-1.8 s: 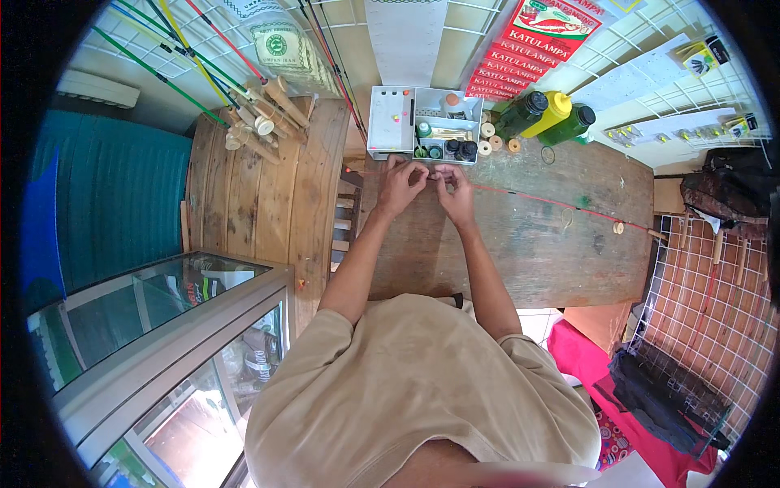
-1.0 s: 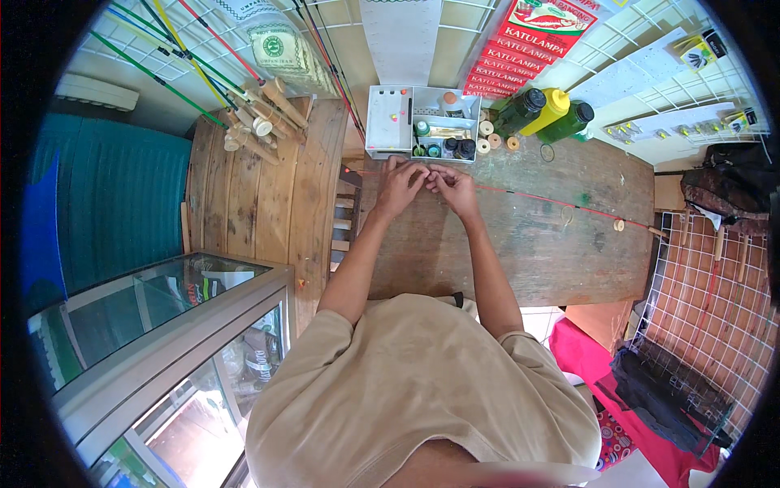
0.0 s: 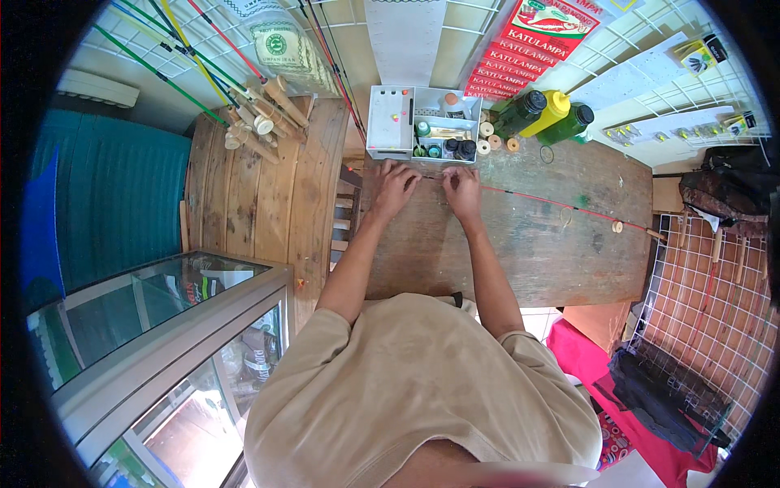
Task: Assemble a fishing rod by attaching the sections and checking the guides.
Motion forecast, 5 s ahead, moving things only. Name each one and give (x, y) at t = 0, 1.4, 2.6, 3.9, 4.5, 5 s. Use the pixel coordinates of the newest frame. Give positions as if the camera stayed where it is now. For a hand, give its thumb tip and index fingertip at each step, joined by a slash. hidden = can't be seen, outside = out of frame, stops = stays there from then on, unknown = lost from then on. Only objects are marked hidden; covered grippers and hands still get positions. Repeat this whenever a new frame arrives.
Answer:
red fishing rod with wooden handle: (522, 194) (519, 192) (521, 192) (521, 192) (563, 203) (563, 199)
left hand: (418, 180)/(416, 176) (421, 185)/(420, 177) (424, 204)/(421, 187) (559, 223)/(559, 207) (584, 220)/(588, 210) (584, 210)/(583, 204)
right hand: (446, 176)/(446, 175) (445, 188)/(444, 179) (444, 207)/(446, 191) (579, 229)/(586, 218) (596, 226)/(603, 215) (607, 226)/(614, 215)

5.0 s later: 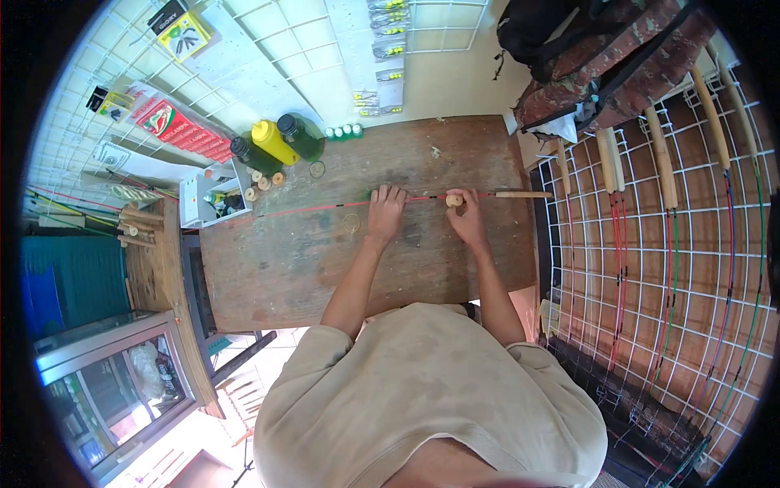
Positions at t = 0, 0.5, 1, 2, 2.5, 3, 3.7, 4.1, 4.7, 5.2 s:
red fishing rod with wooden handle: (363, 203) (343, 208) (332, 207) (322, 208) (319, 211) (318, 213) (303, 216) (297, 211) (289, 217) (301, 213)
small wooden line spool: (455, 200) (432, 204) (428, 206) (424, 213) (424, 200) (416, 204) (404, 205) (408, 202) (411, 203) (422, 202)
left hand: (405, 203)/(404, 197) (380, 204)/(380, 201) (373, 204)/(369, 199) (360, 205)/(359, 201) (353, 210)/(353, 207) (383, 212)/(376, 203) (376, 212)/(373, 211) (366, 208)/(365, 204) (381, 212)/(387, 204) (395, 209)/(399, 204)
right hand: (448, 209)/(451, 193) (428, 212)/(430, 198) (430, 211)/(427, 198) (425, 219)/(424, 203) (426, 209)/(421, 194) (423, 214)/(411, 196) (412, 212)/(407, 198) (414, 210)/(414, 195) (413, 212)/(412, 197) (427, 208)/(424, 194)

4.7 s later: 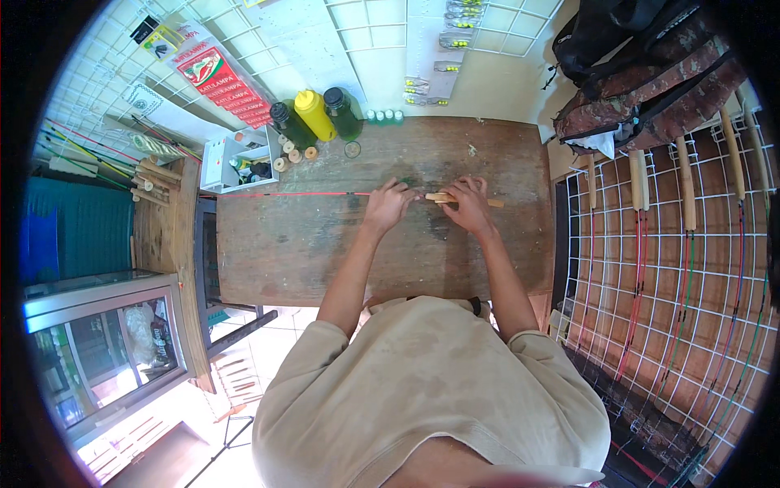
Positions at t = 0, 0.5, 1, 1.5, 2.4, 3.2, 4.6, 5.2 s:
red fishing rod with wooden handle: (317, 194) (330, 191) (358, 191) (373, 195) (372, 202) (396, 201) (392, 204) (390, 210)
small wooden line spool: (444, 196) (454, 197) (484, 196) (498, 203) (492, 209) (511, 209) (508, 225) (514, 229)
left hand: (411, 201)/(417, 194) (425, 201)/(430, 196) (460, 206)/(461, 201) (467, 210)/(473, 206) (453, 213)/(452, 208) (483, 217)/(482, 214) (467, 231)/(475, 222) (424, 222)/(423, 215)
right hand: (442, 206)/(443, 191) (455, 205)/(455, 191) (487, 208)/(487, 192) (500, 213)/(501, 197) (492, 216)/(494, 202) (510, 217)/(514, 204) (505, 231)/(512, 221) (511, 235)/(518, 225)

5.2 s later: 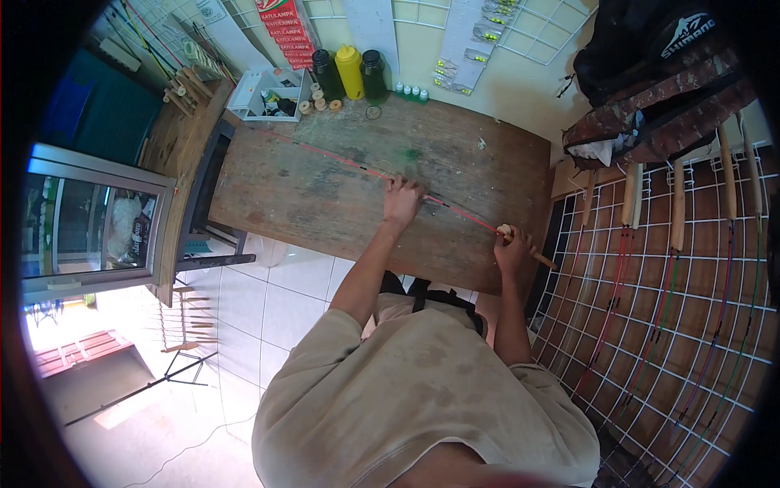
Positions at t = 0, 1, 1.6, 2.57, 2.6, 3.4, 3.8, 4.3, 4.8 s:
red fishing rod with wooden handle: (392, 178) (393, 179) (369, 174) (316, 158) (316, 157) (314, 146) (310, 158) stops
small wooden line spool: (505, 231) (487, 217) (461, 201) (434, 182) (434, 181) (419, 185) (418, 187) (440, 171) (441, 167)
left hand: (420, 198)/(422, 192) (429, 201)/(431, 195) (413, 194)/(417, 189) (352, 170)/(356, 165) (352, 169)/(356, 165) (371, 165)/(369, 163) (366, 168)/(369, 165) (364, 168)/(368, 164) (362, 168)/(365, 149)
right hand: (500, 236)/(509, 228) (484, 221)/(490, 211) (459, 208)/(464, 195) (435, 188)/(437, 175) (435, 188)/(436, 175) (419, 192)/(424, 171) (421, 195)/(427, 183) (439, 178)/(440, 163) (439, 170)/(440, 158)

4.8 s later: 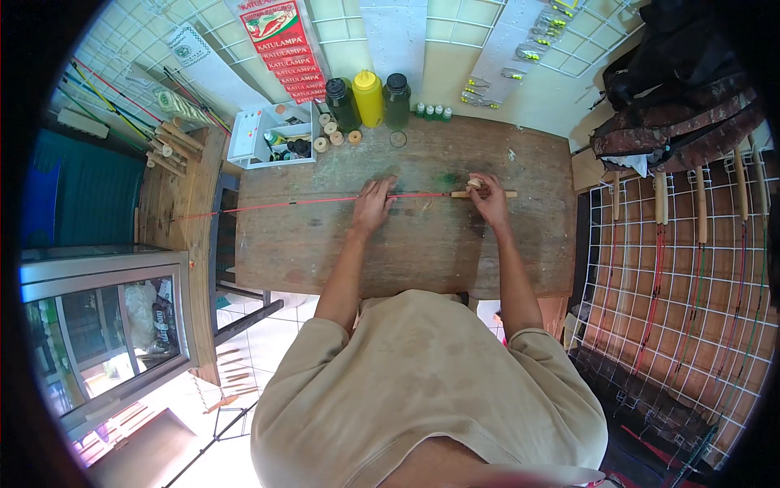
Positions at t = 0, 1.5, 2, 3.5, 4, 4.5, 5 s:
red fishing rod with wooden handle: (336, 199) (334, 202) (326, 185) (333, 180) (335, 179) (334, 187) (335, 186)
left hand: (394, 200)/(394, 180) (439, 205)/(446, 197) (431, 206)/(438, 197) (440, 188)/(443, 185) (445, 192)/(443, 183) (440, 195)/(439, 178) (450, 201)/(452, 188)
right hand: (472, 187)/(471, 175) (470, 189)/(467, 177) (456, 203)/(454, 189) (474, 207)/(474, 187) (476, 198)/(476, 181) (473, 195)/(476, 179) (475, 191)/(474, 184)

